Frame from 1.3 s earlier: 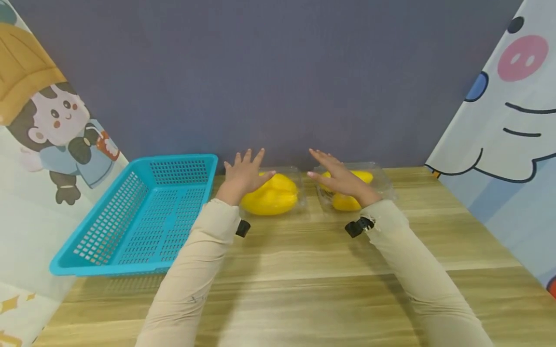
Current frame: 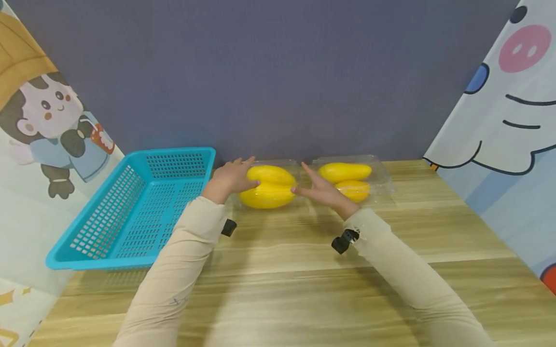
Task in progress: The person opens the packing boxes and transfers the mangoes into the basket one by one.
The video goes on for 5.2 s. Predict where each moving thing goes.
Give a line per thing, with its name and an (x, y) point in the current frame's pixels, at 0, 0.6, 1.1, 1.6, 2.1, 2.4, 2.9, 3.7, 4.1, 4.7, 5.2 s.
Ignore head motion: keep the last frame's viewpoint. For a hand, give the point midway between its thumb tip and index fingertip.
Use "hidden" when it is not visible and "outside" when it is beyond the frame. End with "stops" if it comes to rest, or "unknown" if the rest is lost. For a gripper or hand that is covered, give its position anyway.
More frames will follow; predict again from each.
left hand: (258, 170) (253, 179) (250, 183) (250, 187) (247, 185) stops
right hand: (299, 174) (301, 181) (300, 188) (298, 190) (296, 190) (295, 191) (295, 193) (300, 190) (300, 191) (297, 193) (296, 193)

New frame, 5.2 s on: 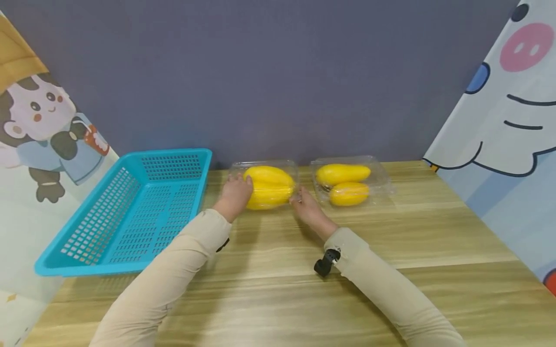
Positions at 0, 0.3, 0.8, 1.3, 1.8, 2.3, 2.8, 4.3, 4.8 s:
left hand: (246, 184) (246, 184) (256, 188) (284, 191) (290, 190) (291, 190) (291, 185) (292, 197) (290, 194)

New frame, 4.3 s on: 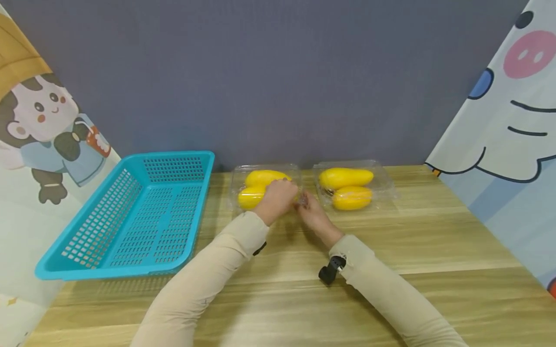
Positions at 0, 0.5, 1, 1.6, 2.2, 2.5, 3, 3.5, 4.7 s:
clear plastic clamshell box: (267, 189) (267, 188) (267, 189) (267, 189) (267, 187) (266, 187) (267, 185) (267, 183) (267, 171)
left hand: (294, 200) (293, 198) (292, 197) (292, 196) (291, 188) (290, 188) (283, 179) (279, 158) (275, 125)

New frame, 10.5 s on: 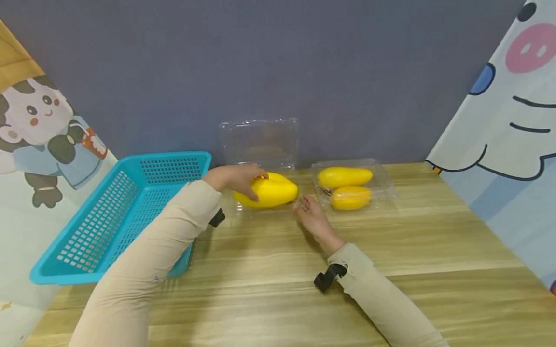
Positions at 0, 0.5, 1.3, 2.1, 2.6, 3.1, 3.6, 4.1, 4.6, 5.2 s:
yellow mango: (265, 194) (258, 188) (237, 174) (203, 165) (186, 164) (177, 167) (177, 174) (179, 184) (182, 188) (183, 191)
left hand: (265, 191) (258, 185) (235, 170) (200, 162) (181, 160) (172, 165) (174, 173) (175, 181) (178, 185) (181, 187)

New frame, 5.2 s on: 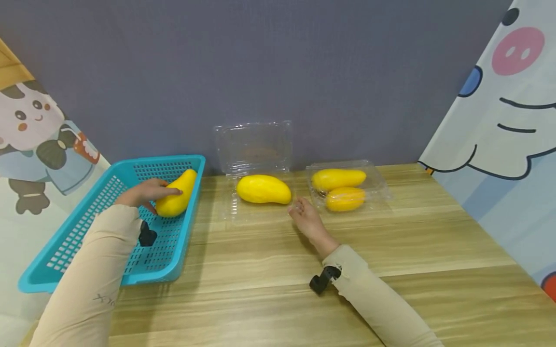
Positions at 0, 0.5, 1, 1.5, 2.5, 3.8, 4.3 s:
left hand: (175, 190) (175, 193) (174, 192) (172, 192) (169, 189) (167, 167) (182, 159)

